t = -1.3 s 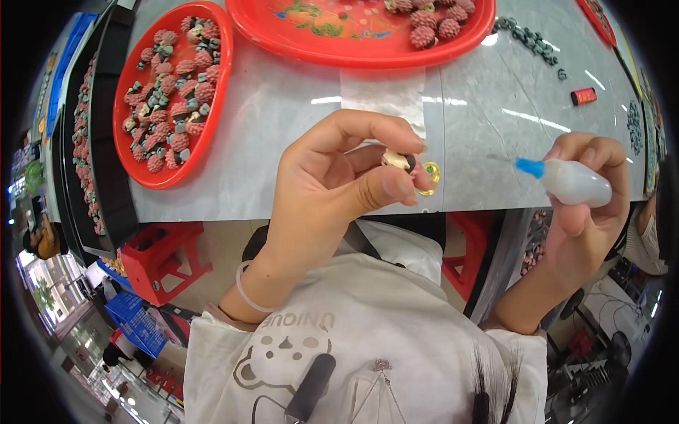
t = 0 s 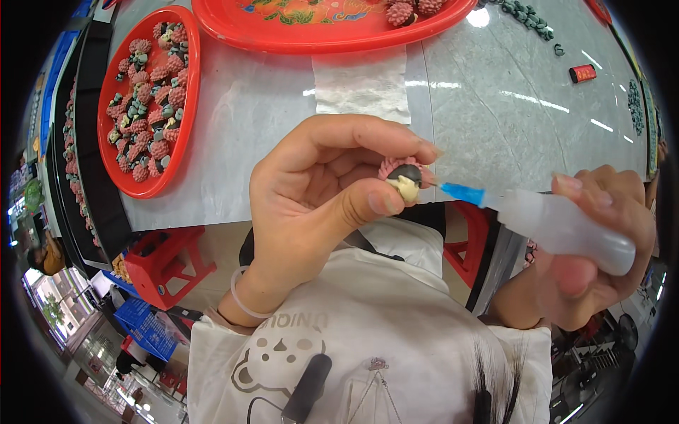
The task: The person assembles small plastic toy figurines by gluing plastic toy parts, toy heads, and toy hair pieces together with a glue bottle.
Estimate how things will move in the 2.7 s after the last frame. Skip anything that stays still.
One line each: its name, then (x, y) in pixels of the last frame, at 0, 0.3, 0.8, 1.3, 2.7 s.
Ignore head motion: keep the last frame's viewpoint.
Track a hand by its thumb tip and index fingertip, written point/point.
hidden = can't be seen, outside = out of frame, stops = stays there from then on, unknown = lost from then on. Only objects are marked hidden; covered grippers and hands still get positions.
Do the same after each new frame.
toy head with pink hair: (401, 180) (402, 182) (430, 185) (412, 179) (429, 218)
glue bottle with blue nozzle: (552, 225) (556, 101) (529, 91) stops
left hand: (414, 208)/(392, 133) (414, 208)/(390, 128) (438, 207)/(407, 128) (402, 205)/(396, 138) (422, 244)/(409, 165)
right hand: (555, 303)/(594, 186) (561, 131)/(585, 101) (488, 224)/(501, 156) (576, 69)/(578, 56) (458, 226)/(500, 219)

